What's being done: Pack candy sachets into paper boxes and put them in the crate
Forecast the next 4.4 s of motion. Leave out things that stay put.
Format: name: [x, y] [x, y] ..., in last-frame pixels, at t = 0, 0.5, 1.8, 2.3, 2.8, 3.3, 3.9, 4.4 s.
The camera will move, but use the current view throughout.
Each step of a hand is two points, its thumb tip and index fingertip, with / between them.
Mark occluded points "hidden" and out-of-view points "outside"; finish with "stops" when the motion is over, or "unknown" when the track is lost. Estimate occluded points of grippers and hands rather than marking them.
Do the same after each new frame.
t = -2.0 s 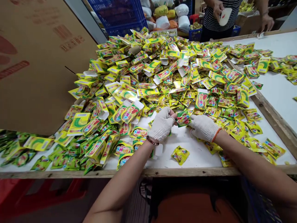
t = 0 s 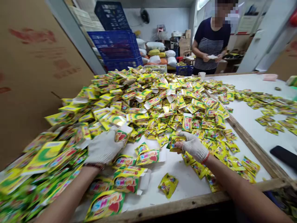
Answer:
yellow-green paper candy box: [120, 136] [168, 146] [171, 151] [164, 157] [166, 157] [167, 154] [148, 154] [146, 160]
bunch of yellow-green candy sachets: [176, 143] [185, 139] [175, 147] hidden hidden hidden hidden hidden
left hand: [126, 134]/[118, 132] [168, 150]/[167, 141] [169, 154]/[170, 141] [165, 159]/[166, 145] [167, 158]/[168, 141] [167, 154]/[167, 140] [151, 157]/[153, 146] [188, 156]/[189, 154]
right hand: [174, 143]/[175, 137] [182, 137]/[182, 134] [178, 147]/[182, 150] [170, 164]/[168, 166] [169, 163]/[172, 163] [169, 161]/[170, 161] [210, 129]/[212, 124] [211, 134]/[215, 131]

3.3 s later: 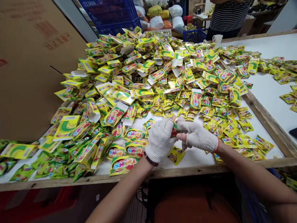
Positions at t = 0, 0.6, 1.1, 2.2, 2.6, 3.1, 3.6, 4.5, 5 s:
yellow-green paper candy box: [173, 130] [154, 130] [147, 134] stops
yellow-green paper candy box: [196, 100] [196, 100] [196, 100] [198, 94] [195, 117] [189, 128] [190, 126] [188, 125] [187, 127]
bunch of yellow-green candy sachets: hidden hidden [222, 112] [218, 104] [219, 105] [201, 123] [199, 122] [193, 121] hidden
left hand: [173, 131]/[173, 117] [157, 132]/[158, 123] [194, 133]/[195, 132] [206, 98]/[194, 94] [195, 123]/[195, 114] [191, 135]/[188, 124] [189, 132]/[188, 121] [188, 131]/[186, 119] [188, 131]/[186, 120]
right hand: [175, 137]/[175, 137] [220, 107]/[223, 102] [220, 113]/[225, 110] [214, 102]/[215, 101] [216, 101]/[215, 97] [202, 120]/[197, 119] [198, 119]/[201, 120] [195, 125]/[196, 123] [192, 133]/[197, 127]

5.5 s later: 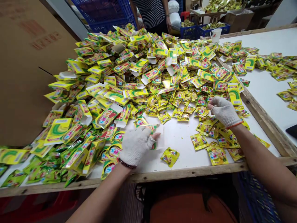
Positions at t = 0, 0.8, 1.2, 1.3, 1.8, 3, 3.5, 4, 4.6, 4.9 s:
yellow-green paper candy box: [149, 134] [140, 148] [140, 148] [140, 148] [140, 148] [140, 148] [140, 148] [140, 148] [140, 148] hidden
yellow-green paper candy box: hidden hidden hidden hidden hidden [182, 118] [180, 123] [182, 124] [181, 128] [152, 133]
bunch of yellow-green candy sachets: hidden [202, 105] [190, 126] [189, 120] [188, 114] [196, 114] [194, 113] [190, 118] hidden hidden
left hand: [158, 132]/[150, 136] [193, 123]/[193, 120] [190, 121]/[188, 124] [188, 119]/[185, 120] [185, 116]/[181, 117] [181, 121]/[177, 105] [182, 128]/[179, 120] [182, 128]/[181, 117] [181, 132]/[183, 117] [160, 138]/[157, 127]
right hand: [205, 105]/[209, 107] [204, 106]/[208, 106] [190, 127]/[200, 125] [189, 120]/[198, 120] [186, 112]/[191, 111] [191, 109]/[193, 111] [193, 109]/[195, 107] [190, 120]/[192, 121] [188, 135]/[185, 136] [187, 117]/[186, 120]

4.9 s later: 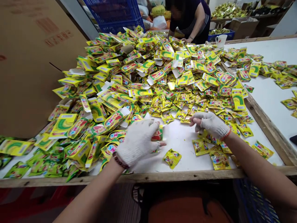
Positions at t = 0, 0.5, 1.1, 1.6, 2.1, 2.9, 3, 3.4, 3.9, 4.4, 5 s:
yellow-green paper candy box: [156, 134] [145, 152] [145, 152] [145, 152] [145, 152] [145, 152] [145, 152] [145, 152] [145, 152] hidden hidden
yellow-green paper candy box: [116, 119] [116, 119] [116, 119] [116, 119] [116, 119] [116, 119] [116, 119] [116, 119] [119, 117] [183, 125] [183, 129]
bunch of yellow-green candy sachets: hidden [193, 115] [190, 117] [187, 120] [198, 113] [189, 119] [188, 119] [189, 122] [190, 125] [196, 116] [190, 124]
left hand: [163, 139]/[161, 128] [175, 109]/[178, 108] [185, 117]/[183, 115] [187, 118]/[185, 119] [184, 129]/[183, 128] [182, 118]/[177, 118] [183, 117]/[178, 118] [185, 122]/[183, 120] [123, 121]/[112, 118] [182, 132]/[179, 121] [181, 134]/[181, 124]
right hand: [191, 120]/[189, 123] [194, 119]/[198, 116] [192, 116]/[197, 118] [187, 120]/[190, 120] [198, 110]/[203, 113] [193, 115]/[198, 118] [191, 116]/[197, 120] [186, 123]/[188, 119] [188, 124]/[189, 120] [194, 117]/[195, 110] [189, 126]/[189, 127]

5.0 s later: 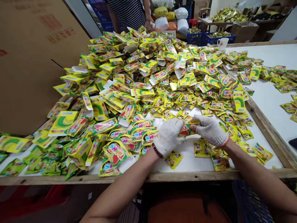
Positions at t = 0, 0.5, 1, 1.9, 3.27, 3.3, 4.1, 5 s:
yellow-green paper candy box: [185, 129] [185, 131] [180, 131] [157, 145] hidden hidden hidden hidden
yellow-green paper candy box: [127, 113] [127, 113] [127, 113] [127, 113] [127, 113] [127, 113] [127, 112] [182, 122]
bunch of yellow-green candy sachets: hidden hidden hidden [189, 119] [189, 124] [189, 123] [188, 126] [194, 118]
left hand: [183, 134]/[183, 124] [184, 135]/[184, 121] [180, 134]/[180, 123] [178, 109]/[180, 109] [190, 122]/[183, 123] [189, 121]/[183, 122] [139, 109]/[130, 110] [185, 126]/[182, 108]
right hand: [191, 126]/[192, 128] [191, 129]/[191, 130] [187, 135]/[180, 136] [188, 125]/[190, 118] [192, 121]/[192, 122] [192, 121]/[192, 122] [187, 127]/[186, 120] [193, 117]/[193, 114]

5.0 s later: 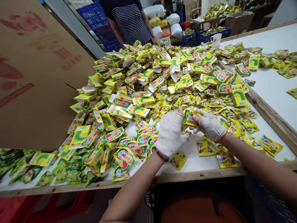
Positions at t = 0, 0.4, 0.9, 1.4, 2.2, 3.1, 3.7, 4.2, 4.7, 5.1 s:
yellow-green paper candy box: [180, 123] [182, 127] [186, 130] [188, 128] [185, 128] [185, 160] [180, 164] [182, 163] [183, 161] [192, 157]
bunch of yellow-green candy sachets: [192, 118] [193, 120] [194, 127] hidden hidden hidden hidden hidden hidden hidden
left hand: [184, 127]/[179, 110] [183, 131]/[179, 120] [184, 134]/[183, 123] [186, 134]/[184, 122] [191, 133]/[186, 120] [187, 154]/[186, 149] [184, 152]/[185, 154] [183, 154]/[185, 156] [180, 164]/[186, 159] [169, 150]/[169, 140]
right hand: [190, 117]/[191, 114] [192, 118]/[191, 114] [192, 126]/[190, 127] [193, 125]/[195, 126] [189, 135]/[185, 135] [195, 149]/[193, 151] [190, 152]/[189, 153] [194, 154]/[191, 156] [196, 159]/[187, 159] [200, 143]/[199, 144]

